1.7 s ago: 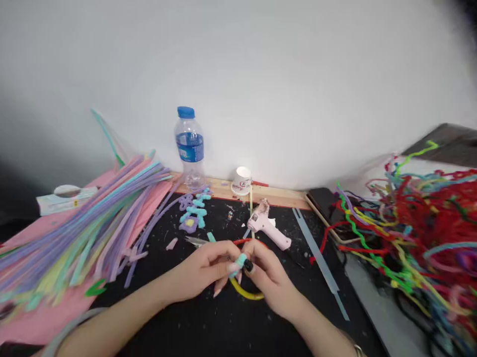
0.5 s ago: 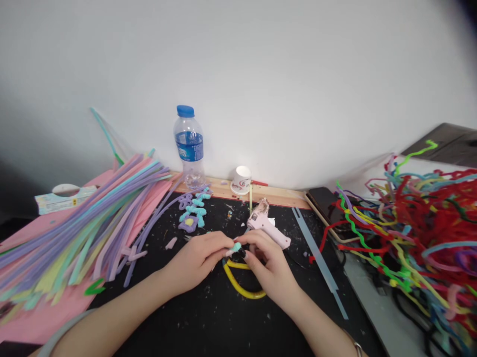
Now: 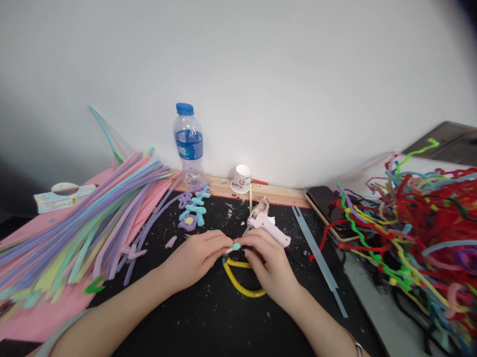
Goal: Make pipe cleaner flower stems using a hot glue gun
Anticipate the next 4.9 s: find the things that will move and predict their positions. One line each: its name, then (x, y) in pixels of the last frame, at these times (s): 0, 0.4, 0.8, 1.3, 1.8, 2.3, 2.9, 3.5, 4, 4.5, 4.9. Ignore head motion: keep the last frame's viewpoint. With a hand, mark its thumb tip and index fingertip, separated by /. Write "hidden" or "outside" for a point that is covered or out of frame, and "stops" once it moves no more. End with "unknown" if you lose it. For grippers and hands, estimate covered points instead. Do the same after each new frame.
small teal pipe cleaner piece: (236, 247) (235, 247) (234, 244) (235, 248) (235, 249) (238, 250) (238, 252) (238, 254) (238, 254) (236, 250) (215, 216)
left hand: (226, 248)/(235, 252) (226, 247)/(235, 252) (225, 244)/(233, 249) (227, 248)/(235, 253) (228, 248)/(234, 253) (230, 251)/(234, 254) (231, 255)/(234, 252) (232, 256)/(237, 252) (232, 256)/(237, 251) (232, 254)/(236, 249) (209, 217)/(213, 214)
right hand: (248, 249)/(235, 246) (248, 248)/(235, 248) (251, 248)/(237, 241) (247, 249)/(235, 247) (248, 250)/(237, 250) (245, 252)/(236, 249) (242, 254)/(240, 257) (243, 254)/(241, 259) (244, 255)/(244, 263) (243, 252)/(240, 255) (255, 239)/(256, 254)

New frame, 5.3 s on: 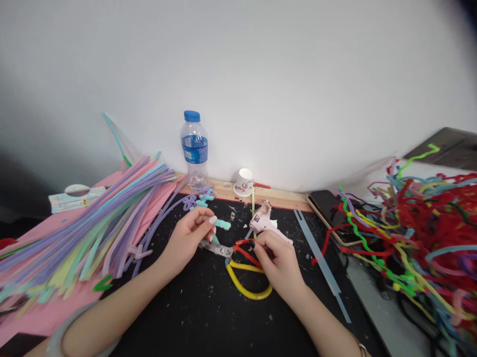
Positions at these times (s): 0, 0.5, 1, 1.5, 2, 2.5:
small teal pipe cleaner piece: (221, 224) (235, 244) (243, 253) (247, 243) stops
left hand: (216, 218)/(214, 218) (229, 236)/(225, 238) (232, 247)/(232, 248) (189, 204)/(193, 193) (176, 204)/(180, 196) (182, 194)/(184, 188)
right hand: (258, 243)/(257, 255) (249, 257)/(246, 245) (248, 255)/(242, 253) (252, 248)/(248, 246) stops

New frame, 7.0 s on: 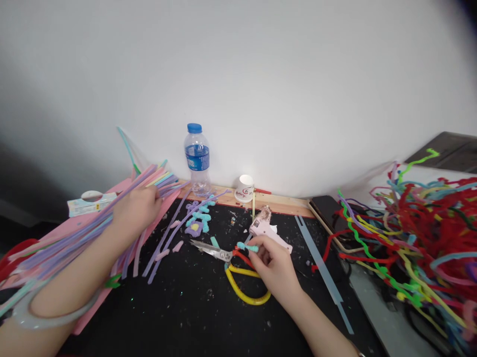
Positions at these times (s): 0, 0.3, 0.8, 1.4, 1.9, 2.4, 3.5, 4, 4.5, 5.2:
small teal pipe cleaner piece: (247, 247) (246, 246) (246, 247) (250, 245) (248, 249) (247, 248) (234, 224) (241, 233) (240, 237) (236, 236)
long purple pipe cleaner: hidden (166, 216) (215, 272) (220, 279) (220, 275) (221, 273) (259, 298) (271, 296) stops
left hand: (162, 196)/(160, 202) (185, 196)/(182, 204) (238, 237)/(234, 231) (235, 250)/(243, 249) (239, 251)/(239, 244) (236, 251)/(240, 255) (226, 230)/(231, 229) (234, 238)/(235, 236) (239, 248)/(240, 234) (237, 243)/(234, 240)
right hand: (252, 251)/(248, 249) (252, 251)/(248, 249) (252, 251)/(248, 250) (254, 251)/(248, 246) (252, 255)/(245, 250) (254, 253)/(249, 234) (263, 237)/(268, 231) (252, 249)/(245, 251) (253, 248)/(244, 248) (251, 248)/(242, 248)

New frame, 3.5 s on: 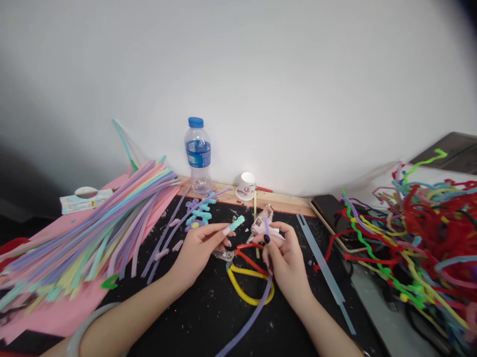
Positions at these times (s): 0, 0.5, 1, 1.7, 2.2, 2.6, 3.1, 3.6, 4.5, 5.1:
small teal pipe cleaner piece: (236, 223) (244, 233) (243, 237) (238, 236) (241, 238) (241, 239) (242, 237) (240, 240) (224, 223) (223, 224)
long purple pipe cleaner: (263, 300) (275, 299) (276, 299) (277, 301) (277, 302) (276, 302) (277, 303) (276, 304) (276, 303) (209, 295)
left hand: (229, 230)/(233, 228) (237, 238)/(237, 236) (242, 249)/(243, 234) (240, 243)/(237, 240) (242, 247)/(240, 242) (243, 253)/(239, 245) (242, 246)/(240, 243) (241, 250)/(240, 244) (228, 230)/(226, 235) (230, 229)/(227, 234)
right hand: (267, 237)/(271, 231) (256, 249)/(248, 252) (256, 248)/(246, 248) (253, 249)/(244, 248) (252, 251)/(243, 253) (251, 252)/(243, 253) (250, 253)/(246, 257) (249, 255)/(245, 262) (263, 239)/(261, 242) (272, 240)/(275, 222)

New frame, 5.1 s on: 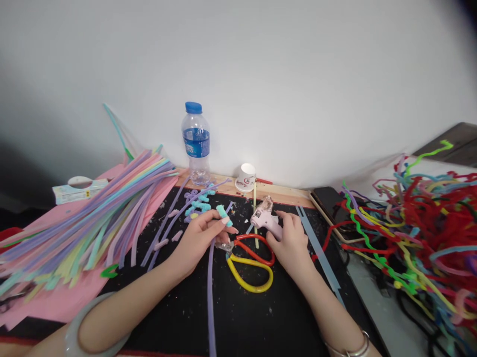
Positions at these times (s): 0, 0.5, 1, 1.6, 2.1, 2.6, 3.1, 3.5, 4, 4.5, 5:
small teal pipe cleaner piece: (223, 214) (219, 218) (220, 220) (221, 221) (221, 222) (228, 231) (233, 247) (234, 251) (226, 228) (226, 227) (228, 231)
long purple pipe cleaner: (210, 283) (195, 284) (197, 284) (197, 284) (198, 284) (192, 281) (196, 285) (204, 285) (249, 275) (279, 281) (282, 287)
pale pink hot glue gun: (268, 220) (284, 217) (265, 236) (265, 234) (269, 229) (270, 213) stops
left hand: (230, 220)/(228, 225) (229, 217)/(224, 219) (226, 215)/(223, 220) (227, 216)/(224, 222) (227, 217)/(225, 222) (231, 224)/(229, 230) (237, 238)/(232, 245) (240, 243)/(234, 249) (230, 222)/(229, 228) (229, 221)/(228, 227) (233, 225)/(232, 231)
right hand: (272, 231)/(275, 214) (272, 227)/(270, 224) (261, 246)/(268, 252) (262, 244)/(271, 253) (264, 237)/(268, 245) (274, 224)/(278, 205) (266, 237)/(253, 229) (261, 235)/(256, 233) (277, 220)/(288, 219) (269, 232)/(269, 219) (262, 233)/(257, 240)

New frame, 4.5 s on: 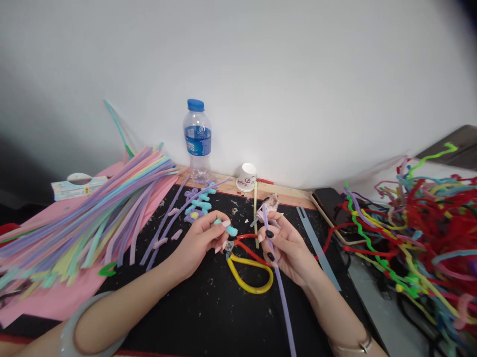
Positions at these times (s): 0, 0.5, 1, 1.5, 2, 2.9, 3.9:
small teal pipe cleaner piece: (227, 227) (229, 231) (229, 232) (228, 231) (230, 236) (230, 242) (233, 253)
long purple pipe cleaner: (280, 283) (283, 289) (289, 293) (293, 297) (299, 306) (296, 303) (300, 309)
left hand: (230, 221)/(229, 227) (233, 225)/(232, 231) (234, 226)/(231, 233) (233, 226)/(229, 234) (235, 226)/(232, 236) (237, 229)/(233, 241) (243, 243)/(238, 254)
right hand: (271, 232)/(270, 220) (263, 234)/(258, 240) (259, 239)/(253, 244) (265, 233)/(259, 243) (260, 235)/(258, 244) (252, 244)/(253, 253) (247, 256)/(250, 265)

